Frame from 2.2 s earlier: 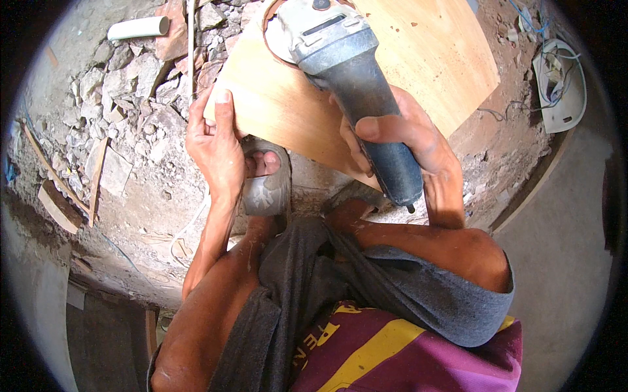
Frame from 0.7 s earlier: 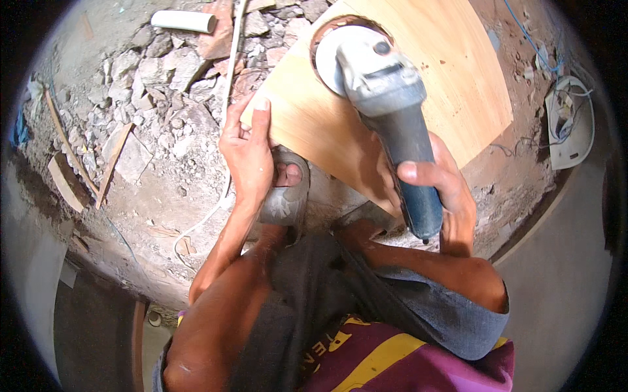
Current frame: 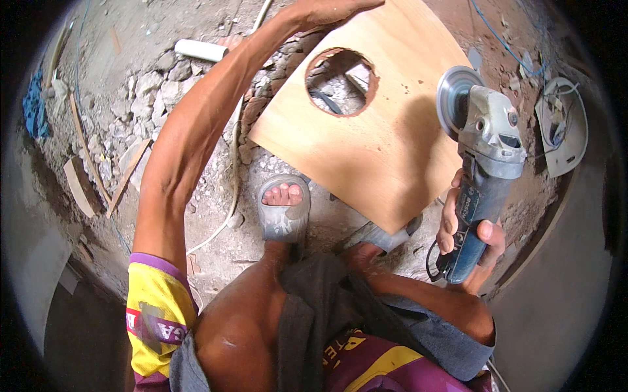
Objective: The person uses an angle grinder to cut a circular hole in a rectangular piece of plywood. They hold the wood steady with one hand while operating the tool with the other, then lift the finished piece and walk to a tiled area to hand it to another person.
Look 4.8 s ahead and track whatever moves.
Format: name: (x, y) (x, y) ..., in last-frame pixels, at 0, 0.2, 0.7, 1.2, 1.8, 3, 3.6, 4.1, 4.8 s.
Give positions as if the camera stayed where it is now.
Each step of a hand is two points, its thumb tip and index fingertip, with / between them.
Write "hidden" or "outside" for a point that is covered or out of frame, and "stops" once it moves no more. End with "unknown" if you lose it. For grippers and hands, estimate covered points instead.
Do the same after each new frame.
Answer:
blue and silver angle grinder: (485, 171) (471, 179) (410, 161) (372, 144) (360, 139) (358, 139) (354, 135) (353, 133) (357, 137)
plywood board with a round hole: (379, 100) (384, 98) (380, 75) (368, 71) (369, 73) (379, 91) stops
left hand: outside/(368, 7) outside/(384, 10) outside/(312, 5) outside/(302, 4) outside/(297, 7) outside stops
right hand: (483, 224)/(452, 176) (471, 232)/(442, 186) (417, 213)/(391, 179) (381, 190)/(360, 168) (370, 180)/(353, 168) (364, 175)/(348, 161) (360, 171)/(342, 154) stops

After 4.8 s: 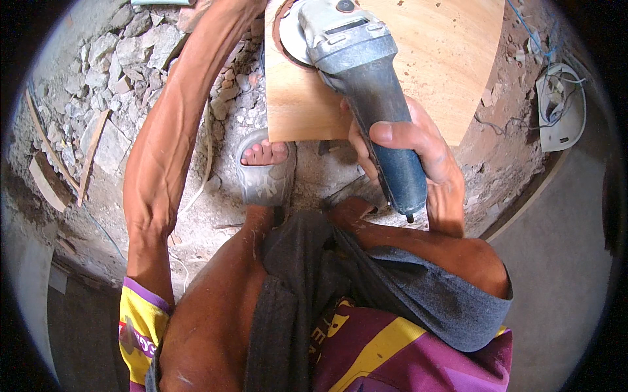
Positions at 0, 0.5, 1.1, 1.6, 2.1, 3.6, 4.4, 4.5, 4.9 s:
blue and silver angle grinder: (369, 86) (363, 86) (367, 82) (364, 81) (360, 83) (355, 80) (362, 84) stops
right hand: (376, 129)/(345, 104) (375, 136)/(344, 110) (376, 129)/(347, 104) (374, 127)/(346, 102) (361, 130)/(339, 100) (355, 131)/(330, 96) (366, 132)/(344, 105) stops

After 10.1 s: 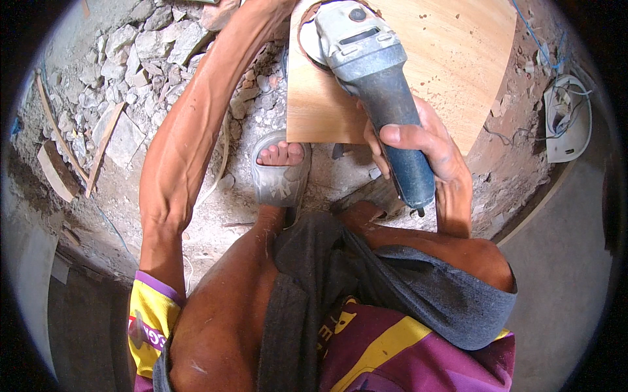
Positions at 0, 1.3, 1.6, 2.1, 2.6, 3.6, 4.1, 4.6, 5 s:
blue and silver angle grinder: (380, 86) (376, 85) (381, 87) (382, 85) (380, 87) (373, 86) (391, 109) (411, 128) (388, 125)
right hand: (386, 131)/(362, 105) (386, 130)/(360, 105) (386, 130)/(361, 104) (388, 131)/(363, 106) (388, 132)/(363, 107) (384, 132)/(361, 108) (402, 164)/(379, 131) (421, 192)/(393, 147) (395, 179)/(372, 146)

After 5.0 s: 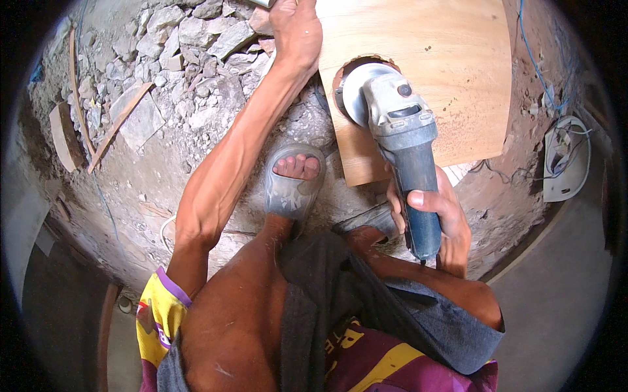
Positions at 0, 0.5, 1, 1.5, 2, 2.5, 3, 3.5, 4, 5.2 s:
blue and silver angle grinder: (408, 149) (401, 140) (400, 140) (398, 138) (402, 139) (400, 138) (401, 139) (401, 136) (400, 136) (405, 136)
right hand: (412, 196)/(389, 167) (407, 184)/(385, 160) (406, 182)/(385, 161) (404, 182)/(384, 162) (407, 183)/(385, 162) (405, 180)/(385, 163) (407, 184)/(384, 158) (404, 181)/(388, 161) (403, 180)/(387, 160) (410, 180)/(386, 157)

